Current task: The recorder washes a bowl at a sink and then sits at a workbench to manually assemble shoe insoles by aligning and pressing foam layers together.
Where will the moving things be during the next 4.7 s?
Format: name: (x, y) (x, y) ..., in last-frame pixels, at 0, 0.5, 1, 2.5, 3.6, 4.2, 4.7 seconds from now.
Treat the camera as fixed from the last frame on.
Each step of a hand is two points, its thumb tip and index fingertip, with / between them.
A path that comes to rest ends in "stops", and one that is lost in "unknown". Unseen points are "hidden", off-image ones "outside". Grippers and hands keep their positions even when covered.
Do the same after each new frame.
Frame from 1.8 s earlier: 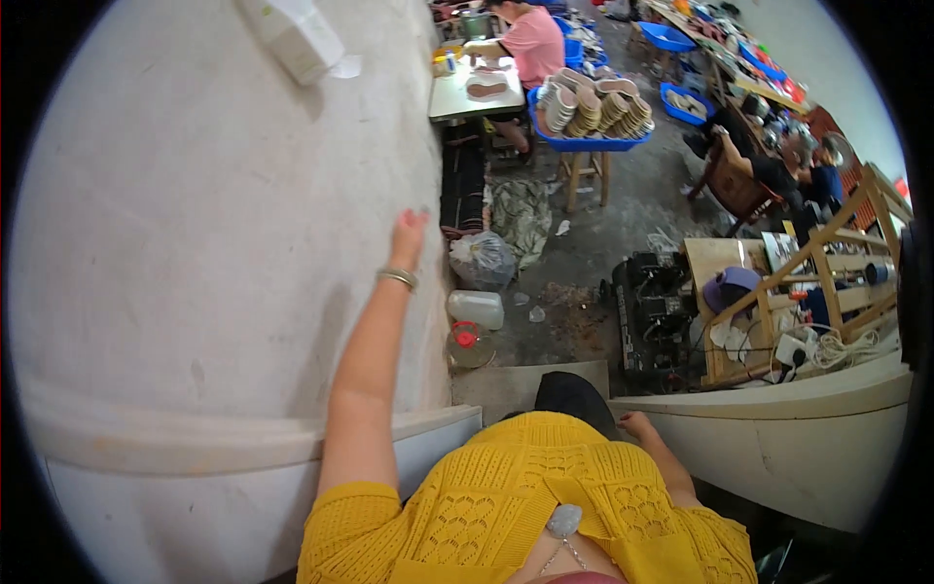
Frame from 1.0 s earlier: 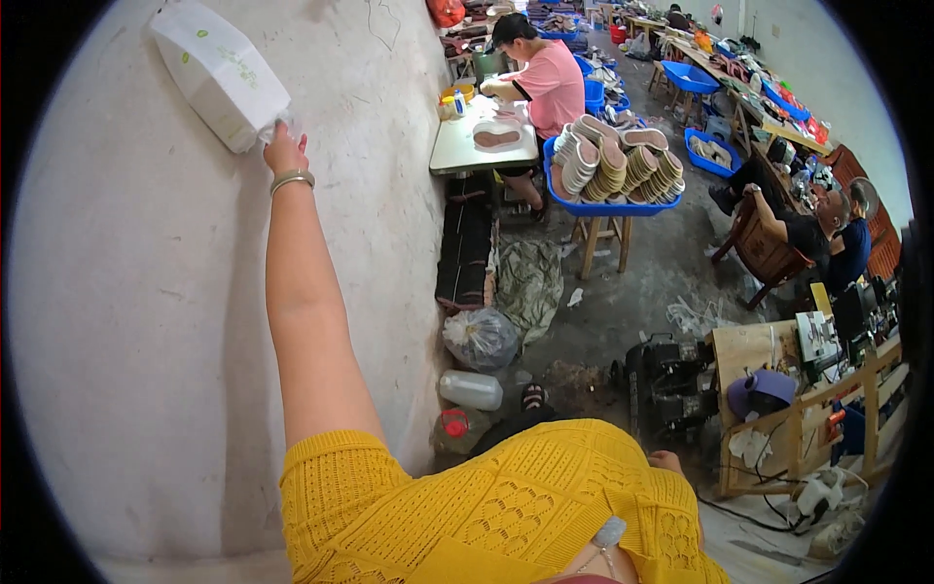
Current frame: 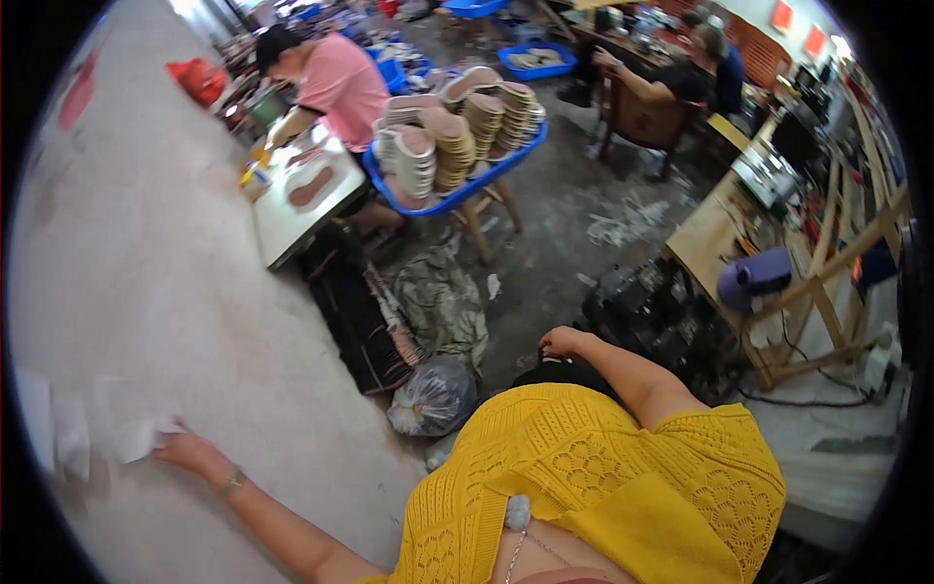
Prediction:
white paper tissue: (134, 437) (605, 213) (655, 129) (459, 22) outside outside outside
left hand: (155, 418)/(146, 425) (579, 325)/(598, 295) (737, 100)/(770, 167) outside outside outside outside
right hand: (545, 356)/(540, 347) (574, 350)/(569, 340) (595, 323)/(591, 313) (577, 282)/(580, 279) (614, 209)/(615, 208) (654, 197)/(655, 199) (651, 180)/(651, 182)

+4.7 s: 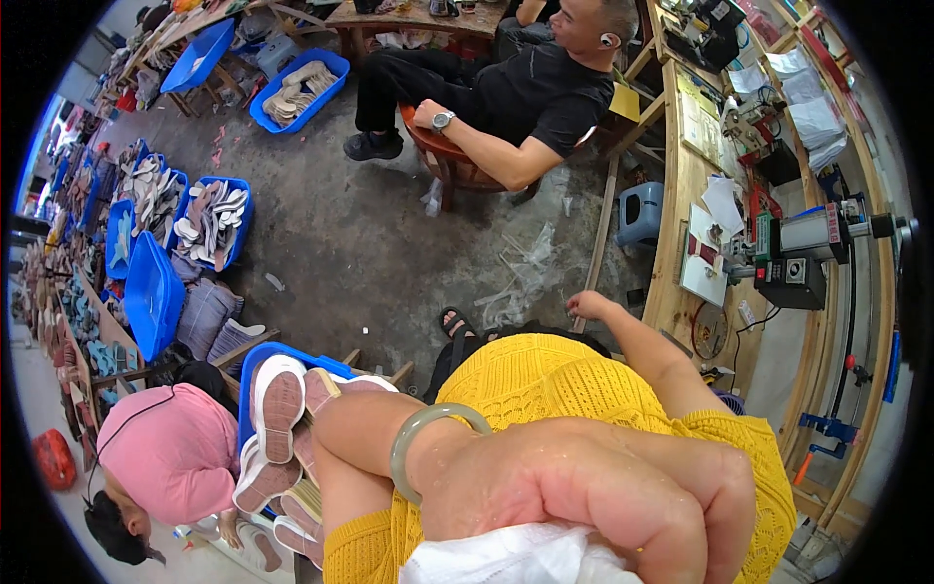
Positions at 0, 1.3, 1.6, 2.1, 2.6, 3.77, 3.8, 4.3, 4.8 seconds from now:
white paper tissue: (508, 559) outside outside (152, 16) (123, 58) outside outside outside (131, 14)
right hand: (571, 315)/(567, 307) (402, 209)/(390, 205) (386, 202)/(376, 198) (293, 175)/(292, 173) (246, 179)/(247, 177) (230, 88)/(232, 89) (232, 87)/(233, 88) (232, 91)/(237, 89) (219, 92)/(223, 88)

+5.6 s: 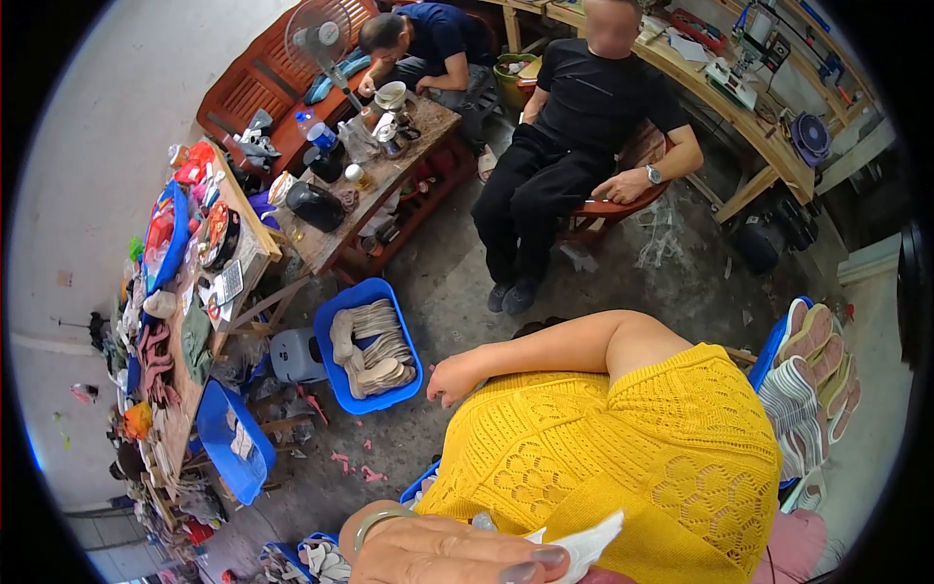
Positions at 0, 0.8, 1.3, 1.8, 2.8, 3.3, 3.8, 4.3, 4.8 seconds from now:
white paper tissue: (587, 546) (534, 527) outside outside outside outside outside outside (415, 440)
left hand: outside (512, 555)/(547, 492) outside outside outside outside outside outside (417, 435)/(403, 427)
right hand: (449, 409)/(433, 401) (459, 407)/(442, 402) (461, 414)/(445, 410) (465, 416)/(449, 412) (465, 417)/(450, 412) (454, 428)/(440, 422) (460, 437)/(444, 433) (452, 435)/(438, 430) (375, 463)/(377, 468)

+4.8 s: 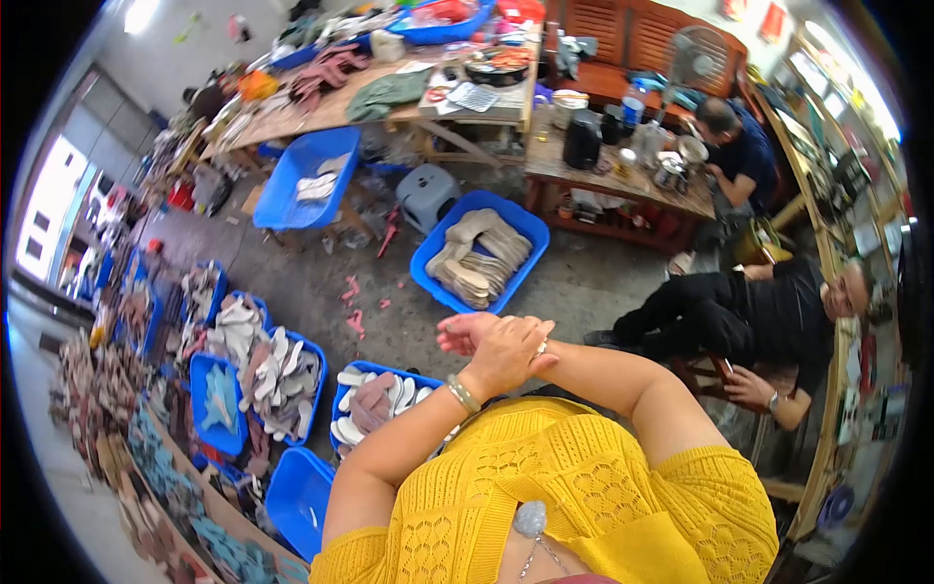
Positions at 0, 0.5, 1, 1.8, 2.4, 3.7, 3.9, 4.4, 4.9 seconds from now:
white paper tissue: (541, 347) (457, 321) (390, 298) (335, 253) (254, 268) (201, 246) (204, 233) (187, 233) (171, 243)
left hand: (547, 347)/(548, 330) (465, 350)/(475, 341) (361, 280)/(391, 259) (359, 232)/(365, 232) (286, 257)/(288, 261) (120, 193)/(127, 181) (125, 194)/(132, 184) (108, 209)/(113, 204) (109, 233)/(111, 233)
right hand: (450, 324)/(442, 328) (461, 403)/(450, 393) (399, 306)/(378, 275) (336, 252)/(332, 255) (251, 266)/(256, 277) (200, 246)/(199, 251) (203, 234)/(202, 238) (185, 234)/(186, 237) (174, 241)/(168, 243)

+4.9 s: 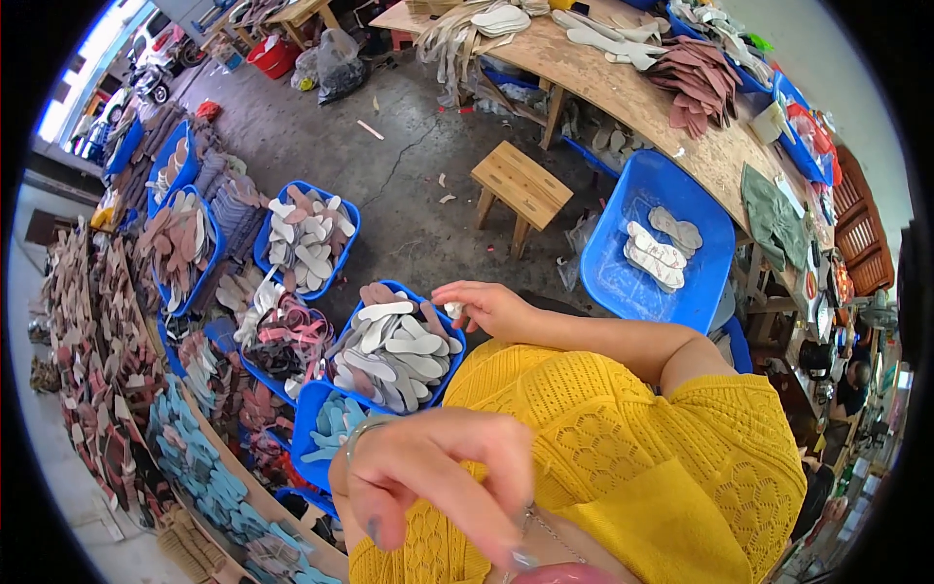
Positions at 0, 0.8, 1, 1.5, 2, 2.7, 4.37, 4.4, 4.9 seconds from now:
white paper tissue: (454, 310) (351, 179) (375, 154) (425, 108) (506, 159) (516, 276) (517, 286) stops
blue tub with a few white insoles: (660, 244) (660, 244) (660, 244) (660, 244) (660, 244) (660, 244) (650, 260) (651, 260) (639, 286)
left hand: (400, 564)/(468, 579) (359, 108)/(373, 101) (350, 86)/(365, 80) (398, 63)/(410, 55) (453, 86)/(471, 86) (493, 143)/(502, 148) (457, 149)/(461, 151) stops
right hand: (467, 310)/(437, 303) (354, 101)/(335, 87) (350, 79)/(330, 70) (399, 42)/(405, 27) (507, 84)/(526, 73) (535, 234)/(531, 239) (591, 289)/(592, 293) (592, 290)/(595, 294) (571, 309)/(577, 317)

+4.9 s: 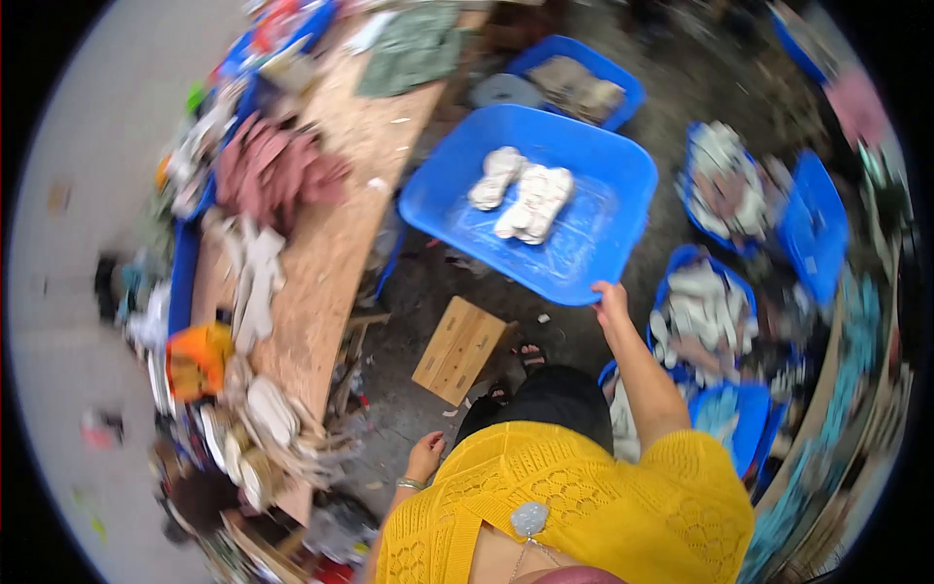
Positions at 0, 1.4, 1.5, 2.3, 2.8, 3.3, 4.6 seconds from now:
blue tub with a few white insoles: (530, 200) (644, 503) (644, 518) (617, 531) (617, 531) (617, 531) hidden
blue tub of light blue insoles: (725, 423) (725, 423) (725, 423) (725, 423) (726, 431) (737, 453) (521, 275)
left hand: (443, 443)/(442, 436) (572, 454)/(571, 446) (574, 457)/(572, 449) (604, 494)/(598, 487) (583, 501)/(576, 495) (538, 508)/(535, 501) (418, 513)/(417, 508)
right hand: (593, 285)/(596, 274) (583, 570)/(585, 564) (596, 566)/(596, 560) (646, 500)/(635, 491) (687, 466)/(683, 466) (709, 491)/(708, 490) (581, 330)/(584, 324)

